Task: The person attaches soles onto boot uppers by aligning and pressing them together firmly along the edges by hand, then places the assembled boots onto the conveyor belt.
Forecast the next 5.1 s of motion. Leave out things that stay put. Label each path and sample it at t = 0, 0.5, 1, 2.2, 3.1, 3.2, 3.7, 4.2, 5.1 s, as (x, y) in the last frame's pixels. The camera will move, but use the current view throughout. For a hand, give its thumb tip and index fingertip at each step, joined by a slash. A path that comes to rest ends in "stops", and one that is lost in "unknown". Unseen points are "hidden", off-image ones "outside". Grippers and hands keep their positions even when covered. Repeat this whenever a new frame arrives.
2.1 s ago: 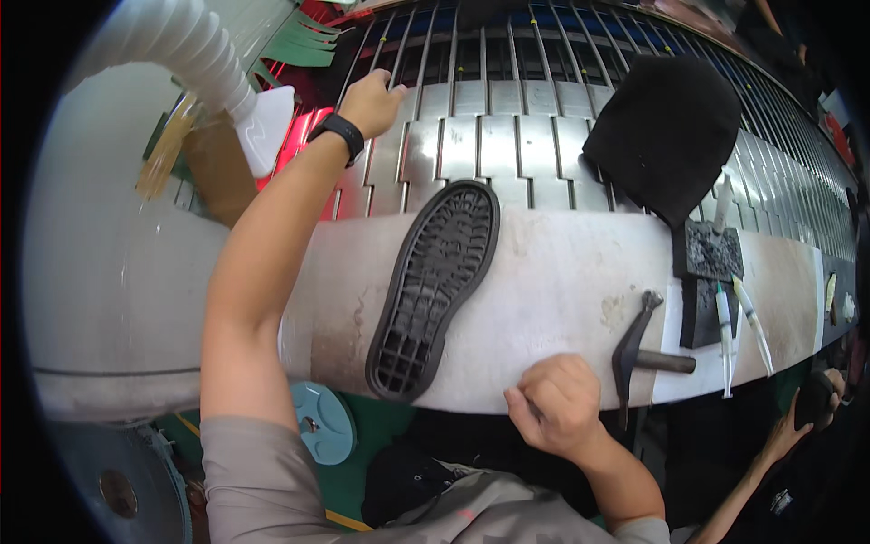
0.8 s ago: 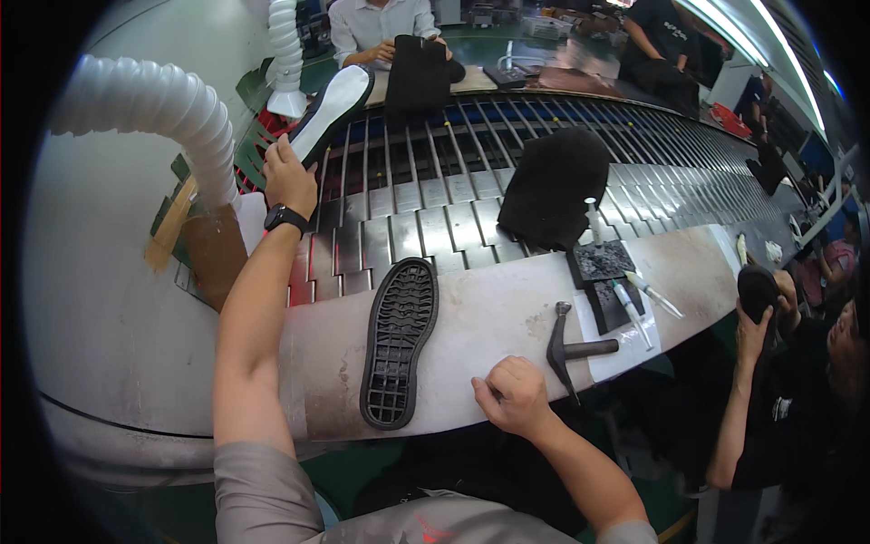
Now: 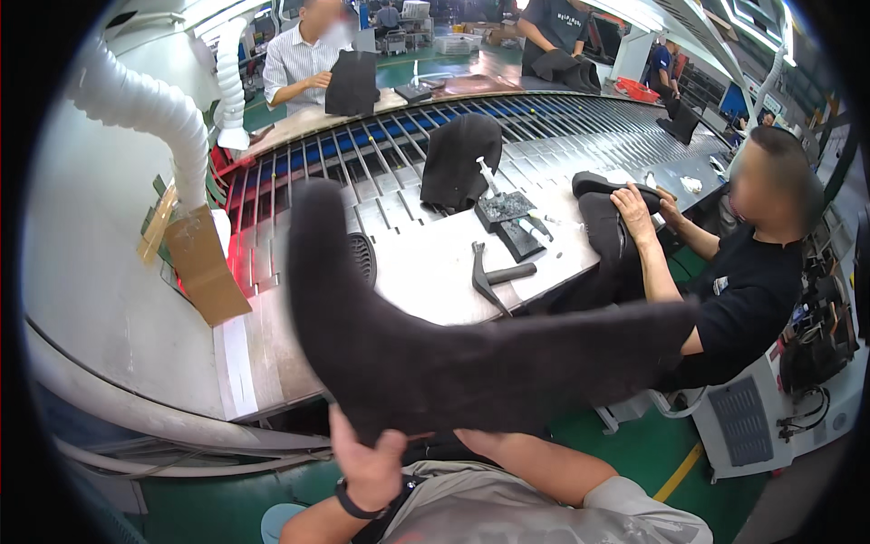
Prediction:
black suede boot upper: (408, 370) (497, 387) (484, 403) (494, 399) (481, 388) (481, 387) (479, 385) (479, 387) (460, 433)
black rubber sole: (362, 258) (362, 258) (362, 258) (362, 258) (346, 361) (348, 365) (355, 370) (339, 371) (357, 356)
left hand: (388, 424)/(358, 374) (471, 429)/(453, 390) (439, 356)/(418, 324) (372, 243)/(358, 228) (283, 337)/(339, 330) (294, 331)/(340, 335) (293, 338)/(331, 319) (277, 331)/(328, 320) (332, 421)/(363, 298)
right hand: (433, 406)/(429, 391) (491, 368)/(454, 370) (482, 367)/(447, 385) (484, 379)/(465, 385) (521, 333)/(455, 365) (522, 334)/(455, 365) (508, 338)/(452, 375) (522, 333)/(453, 367) (466, 370)/(429, 391)

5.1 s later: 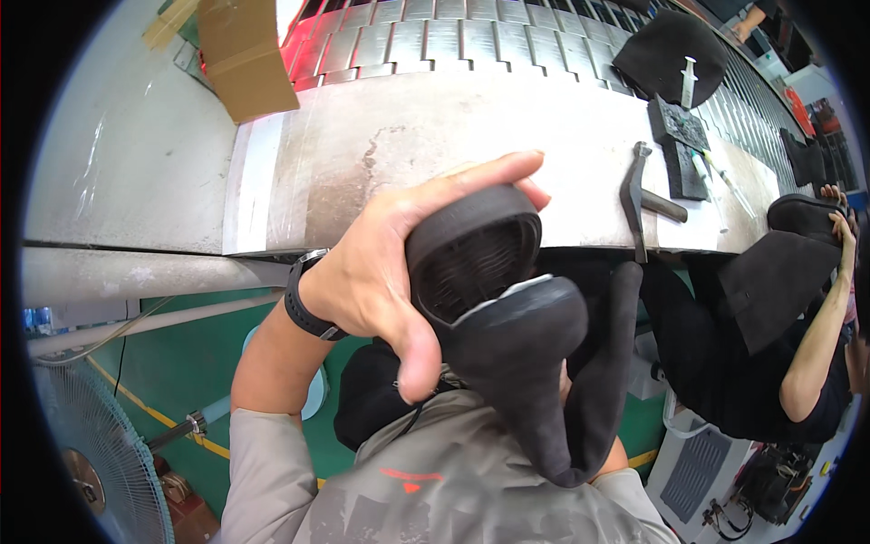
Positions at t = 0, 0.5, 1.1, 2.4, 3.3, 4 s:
black suede boot upper: (530, 381) (528, 372) (531, 371) (536, 359) (568, 332) (561, 343)
black rubber sole: (473, 256) (495, 269) (495, 266) (525, 238) (547, 225) (551, 234)
left hand: (396, 405)/(504, 146) (481, 397)/(573, 202) (490, 387)/(575, 202) (538, 324)/(574, 187) (564, 292)/(599, 164) (556, 282)/(569, 192)
right hand: (583, 311)/(513, 301) (520, 328)/(546, 264) (513, 340)/(536, 265) (489, 303)/(523, 245) (479, 347)/(481, 317) (616, 277)/(519, 293)

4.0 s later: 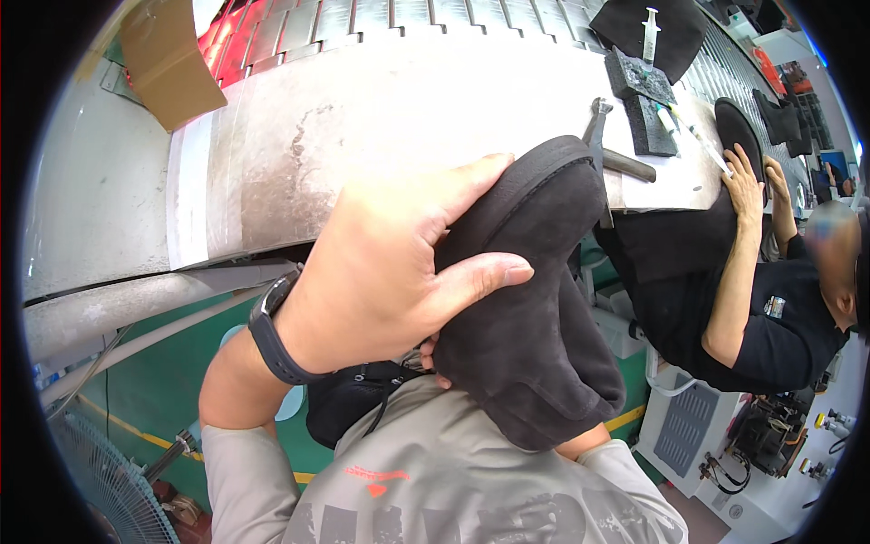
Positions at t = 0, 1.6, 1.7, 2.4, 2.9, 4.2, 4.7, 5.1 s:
black suede boot upper: (514, 326) (454, 44) (454, 42) (413, 46) (396, 107) (414, 45) (440, 27) (436, 68)
black rubber sole: (496, 204) (543, 23) (544, 21) (476, 82) (451, 28) (471, 18) (497, 56) (488, 87)
left hand: (498, 262)/(503, 157) (462, 112)/outside (462, 112)/outside (442, 88)/outside (410, 68)/outside (429, 88)/outside (453, 112)/outside (426, 143)/(360, 6)
right hand: (573, 245)/(465, 273) outside outside outside (429, 34)/(443, 0) outside outside outside

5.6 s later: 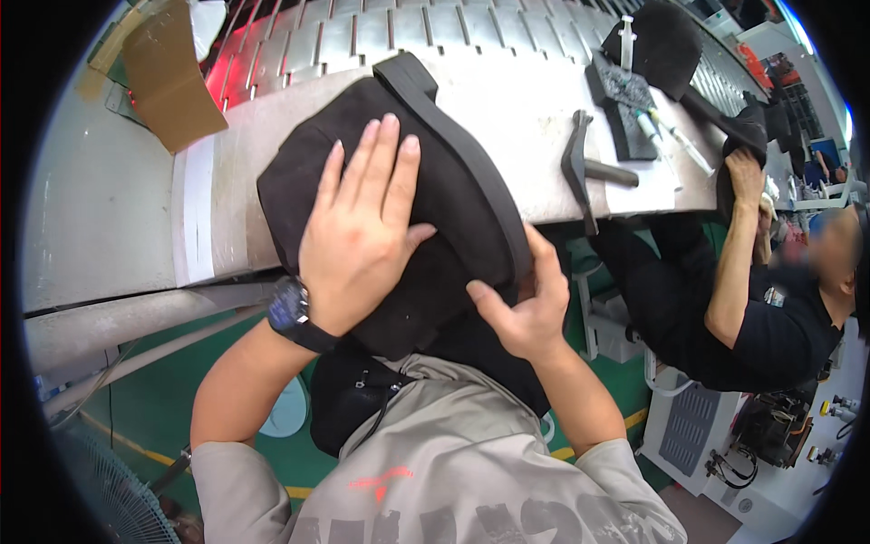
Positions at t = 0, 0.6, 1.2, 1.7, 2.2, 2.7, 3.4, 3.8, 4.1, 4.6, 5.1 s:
black suede boot upper: (428, 218) (406, 216) (418, 216) (408, 205) (415, 230) (372, 184) (420, 108) (424, 102) (409, 95) (407, 92) (475, 36)
black rubber sole: (473, 156) (477, 162) (478, 148) (472, 159) (472, 165) (446, 138) (546, 100) (542, 94) (539, 82) (544, 62) (572, 48)
left hand: (409, 222)/(412, 132) (441, 147)/(412, 122) (460, 140)/(416, 120) (414, 151)/(405, 97) (403, 197)/(400, 84) (363, 109)/(363, 82) (510, 94)/outside (521, 86)/outside (536, 98)/outside (466, 53)/outside (480, 92)/outside
right hand: (472, 276)/(509, 207) (460, 224)/(480, 150) (467, 230)/(478, 149) (466, 259)/(486, 159) (469, 266)/(514, 165) (462, 256)/(499, 164) outside outside outside outside outside

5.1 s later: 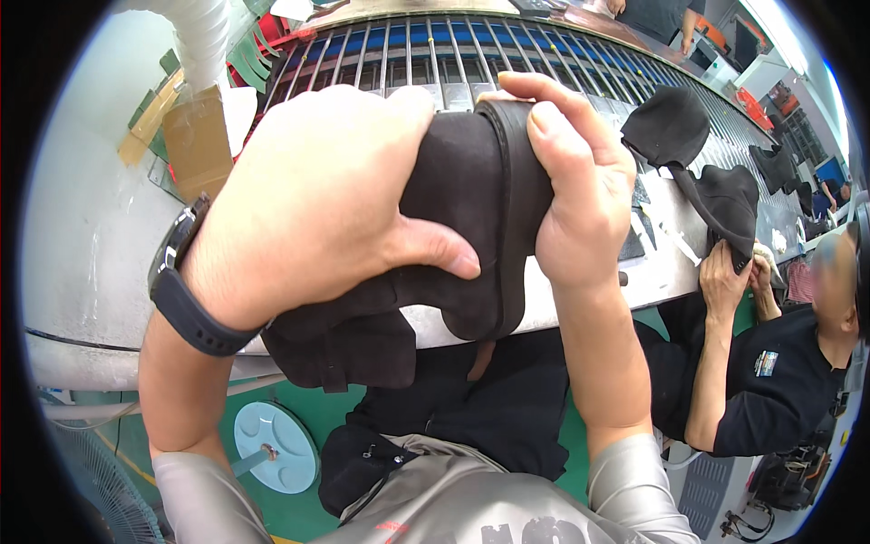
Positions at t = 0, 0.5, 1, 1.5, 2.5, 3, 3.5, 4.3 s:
black suede boot upper: (435, 204) (450, 220) (393, 251) (392, 267) (462, 455) (444, 438) (406, 315) (440, 339)
black rubber sole: (519, 204) (523, 234) (481, 218) (496, 234) (530, 451) (516, 446) (483, 323) (492, 308)
left hand: (445, 248)/(413, 114) (446, 265)/(416, 138) (469, 236)/(411, 147) (426, 242)/(376, 130) (448, 497)/(445, 432) (441, 480)/(448, 442) (412, 360)/(433, 306) (461, 291)/(444, 231)
right hand: (527, 112)/(506, 80) (533, 117)/(508, 95) (509, 227)/(474, 197) (510, 291)/(487, 230) (560, 538)/(571, 495) (532, 542)/(553, 521) (468, 407)/(504, 323) (500, 340)/(506, 313)

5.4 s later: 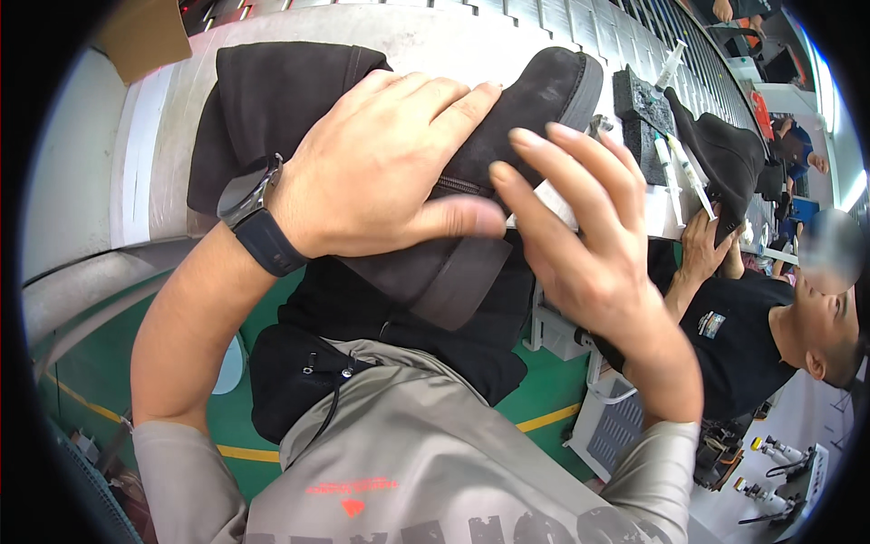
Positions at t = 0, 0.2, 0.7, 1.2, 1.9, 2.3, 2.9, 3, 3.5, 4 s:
black suede boot upper: (442, 184) (451, 203) (458, 201) (462, 195) (467, 190) (459, 198) (473, 185) (477, 179) (458, 168) (461, 160)
black rubber sole: (506, 218) (509, 226) (509, 230) (525, 201) (539, 203) (533, 202) (538, 195) (543, 188) (531, 157) (542, 152)
left hand: (480, 210)/(497, 80) (475, 256)/(496, 78) (480, 259)/(500, 82) (509, 256)/(487, 93) (524, 246)/(495, 100) (507, 241)/(487, 105) (516, 222)/(494, 102) (519, 216)/(497, 105) (538, 124)/(502, 61) (539, 97)/(509, 59)
right hand: (537, 223)/(515, 178) (522, 215)/(498, 180) (518, 221)/(510, 199) (578, 188)/(564, 198) (541, 173)/(528, 180) (557, 158)/(530, 153) (549, 150)/(542, 144) (583, 125)/(579, 111) (590, 13)/(558, 14) (507, 190)/(533, 161)

